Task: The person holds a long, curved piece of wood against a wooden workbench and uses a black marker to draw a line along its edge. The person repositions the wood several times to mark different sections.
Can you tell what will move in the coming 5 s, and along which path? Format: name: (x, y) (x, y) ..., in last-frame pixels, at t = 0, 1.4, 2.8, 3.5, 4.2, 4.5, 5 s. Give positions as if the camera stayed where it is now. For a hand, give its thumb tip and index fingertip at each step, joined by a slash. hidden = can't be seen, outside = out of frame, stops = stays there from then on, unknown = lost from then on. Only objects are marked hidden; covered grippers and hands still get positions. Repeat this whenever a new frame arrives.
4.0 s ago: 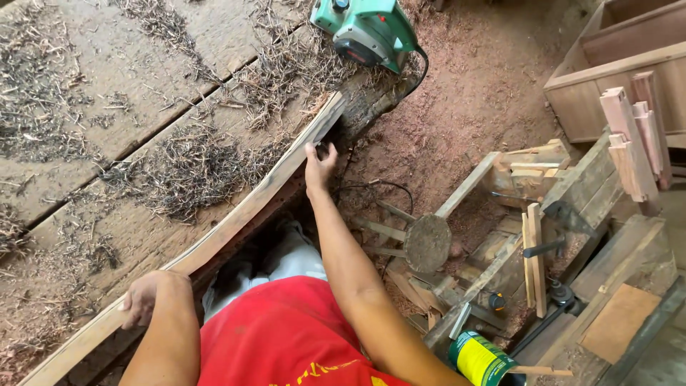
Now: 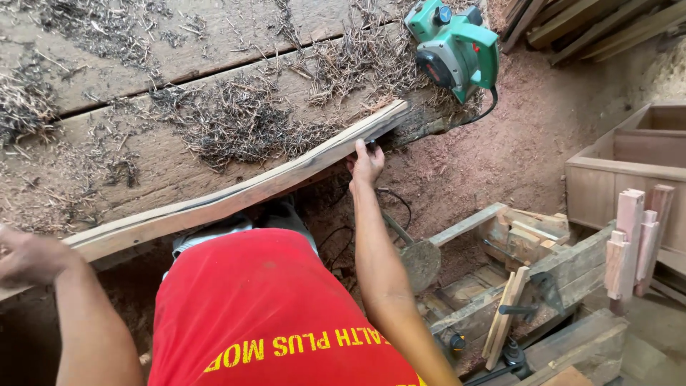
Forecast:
thin curved wooden strip: (182, 220) (229, 204) (184, 232) (160, 239) (134, 257) (175, 234) (205, 217)
black and grey marker: (371, 146) (410, 134) (419, 133) (312, 220) (368, 202) (363, 167) (359, 156)
left hand: (31, 218)/(30, 218) (351, 147)/(343, 137) (350, 146)/(343, 136) (351, 148)/(344, 136) (345, 148)/(339, 136) (339, 146)/(329, 138) (337, 135)/(327, 136)
right hand: (360, 139)/(367, 139) (408, 136)/(412, 128) (418, 134)/(420, 127) (310, 221)/(314, 209) (353, 197)/(358, 189) (346, 149)/(356, 156) (341, 139)/(340, 144)

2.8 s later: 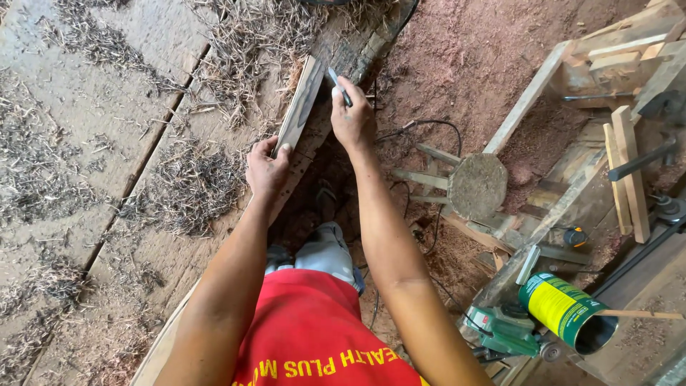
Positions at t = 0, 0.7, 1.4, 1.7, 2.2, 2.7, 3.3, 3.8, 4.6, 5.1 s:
thin curved wooden strip: (182, 316) (177, 326) (168, 348) (191, 313) (208, 285) (200, 286) (173, 310) (177, 311) (177, 307) (185, 299)
black and grey marker: (340, 87) (277, 247) (335, 188) (318, 153) (307, 146) hidden hidden hidden hidden hidden
left hand: (287, 147)/(277, 141) (292, 147)/(282, 138) (285, 151)/(277, 141) (283, 150)/(271, 149) (269, 145)/(264, 151) (204, 321)/(166, 305) (153, 358)/(134, 349) (153, 358)/(135, 348) (197, 276)/(168, 263) (211, 267)/(192, 260)
right hand: (337, 89)/(338, 78) (276, 248)/(274, 235) (316, 194)/(320, 181) (289, 150)/(307, 147) (278, 144)/(285, 146) (264, 136)/(274, 139) (273, 130)/(278, 126) (275, 126)/(282, 124) (271, 126)/(280, 123) (274, 122)/(282, 118)

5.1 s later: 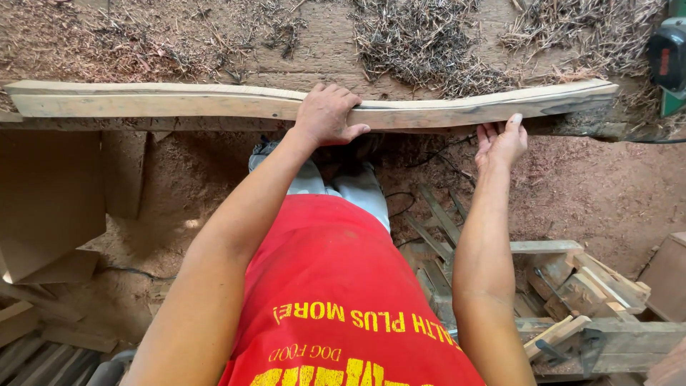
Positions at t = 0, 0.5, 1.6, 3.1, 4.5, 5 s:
thin curved wooden strip: (279, 108) (279, 108) (263, 103) (258, 93) (234, 83) (237, 87)
black and grey marker: hidden hidden (338, 155) (379, 84) (360, 71) (361, 71)
left hand: (366, 131)/(356, 105) (364, 122)/(357, 107) (358, 116)/(356, 99) (344, 113)/(342, 65) (55, 108)/(38, 78) (57, 107)/(39, 78)
right hand: (521, 114)/(514, 114) (520, 117)/(515, 114) (340, 154)/(346, 143) (361, 107)/(362, 95) (345, 95)/(345, 79) (346, 95)/(345, 78)

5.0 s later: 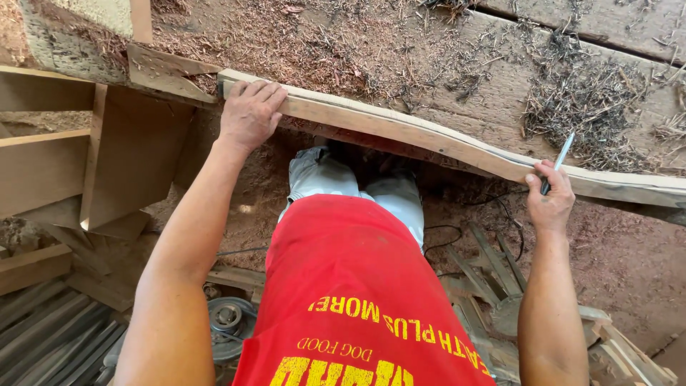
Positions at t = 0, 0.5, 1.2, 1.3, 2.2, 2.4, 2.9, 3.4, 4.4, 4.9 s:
thin curved wooden strip: (450, 147) (448, 143) (491, 161) (495, 165) (498, 164) (496, 162) (495, 163) (486, 163) (482, 166) (478, 166)
black and grey marker: (557, 163) (561, 164) (566, 171) (565, 170) (579, 226) (567, 220) (479, 187) (472, 190) (505, 181) (521, 177)
left hand: (279, 116)/(283, 91) (315, 118)/(307, 70) (469, 154)/(490, 167) (471, 151)/(494, 166) (474, 146)/(499, 164) (474, 146)/(502, 164) (482, 147)/(506, 166) (477, 155)/(496, 162) (470, 149)/(496, 163) (475, 163)/(479, 156)
right hand: (529, 176)/(537, 163) (534, 176)/(543, 166) (540, 180)/(549, 172) (537, 181)/(547, 171) (581, 228)/(584, 225) (567, 221)/(566, 217) (468, 189)/(480, 185) (467, 191)/(474, 186) (349, 182)/(355, 180) (489, 176)/(511, 169)

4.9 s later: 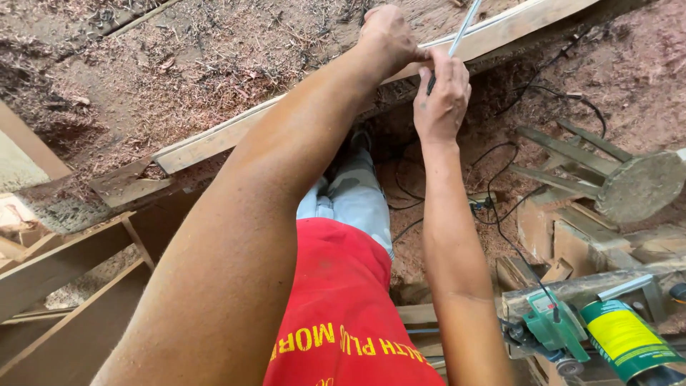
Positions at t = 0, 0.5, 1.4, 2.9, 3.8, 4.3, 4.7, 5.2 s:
thin curved wooden strip: (413, 68) (416, 59) (374, 57) (337, 78) (313, 87) (297, 71) (311, 67) (313, 63)
black and grey marker: (456, 43) (457, 37) (466, 17) (198, 191) hidden hidden hidden hidden
left hand: (412, 66)/(417, 57) (348, 79)/(374, 78) (216, 124)/(254, 119) (230, 129)/(251, 122) (214, 109)/(234, 95) (197, 101)/(231, 85) (215, 117)/(253, 103) (217, 118)/(252, 105)
right hand: (424, 69)/(436, 44) (414, 68)/(438, 41) (426, 59)/(439, 27) (198, 193)/(196, 179) (173, 227)/(166, 221) (194, 201)/(174, 186) (177, 205)/(159, 189) (150, 226)/(140, 217)

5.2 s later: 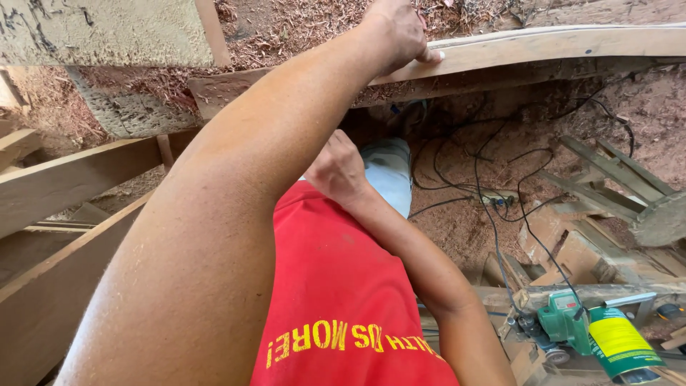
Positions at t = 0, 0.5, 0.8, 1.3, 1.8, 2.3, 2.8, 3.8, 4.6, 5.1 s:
thin curved wooden strip: (557, 44) (559, 43) (556, 42) (556, 44) (555, 50) (558, 46) (552, 47) (546, 46) (517, 50) (501, 51)
black and grey marker: hidden hidden (314, 155) (315, 157) (448, 107) (364, 125) (446, 110) (449, 107) outside (680, 161)
left hand: (396, 59)/(433, 59) (377, 75)/(433, 62) (377, 77)/(433, 62) (380, 77)/(433, 60) (376, 78)/(424, 73) (375, 78)/(432, 67) (376, 73)/(427, 69) (377, 59)/(423, 66) (376, 53)/(407, 54) (361, 59)/(391, 49)
right hand: (303, 155)/(299, 143) (321, 153)/(322, 148) (320, 151)/(323, 146) (322, 149)/(321, 145) (443, 110)/(448, 98) (360, 132)/(361, 120) (441, 117)/(445, 106) (448, 110)/(456, 100) outside (676, 156)/(680, 148)

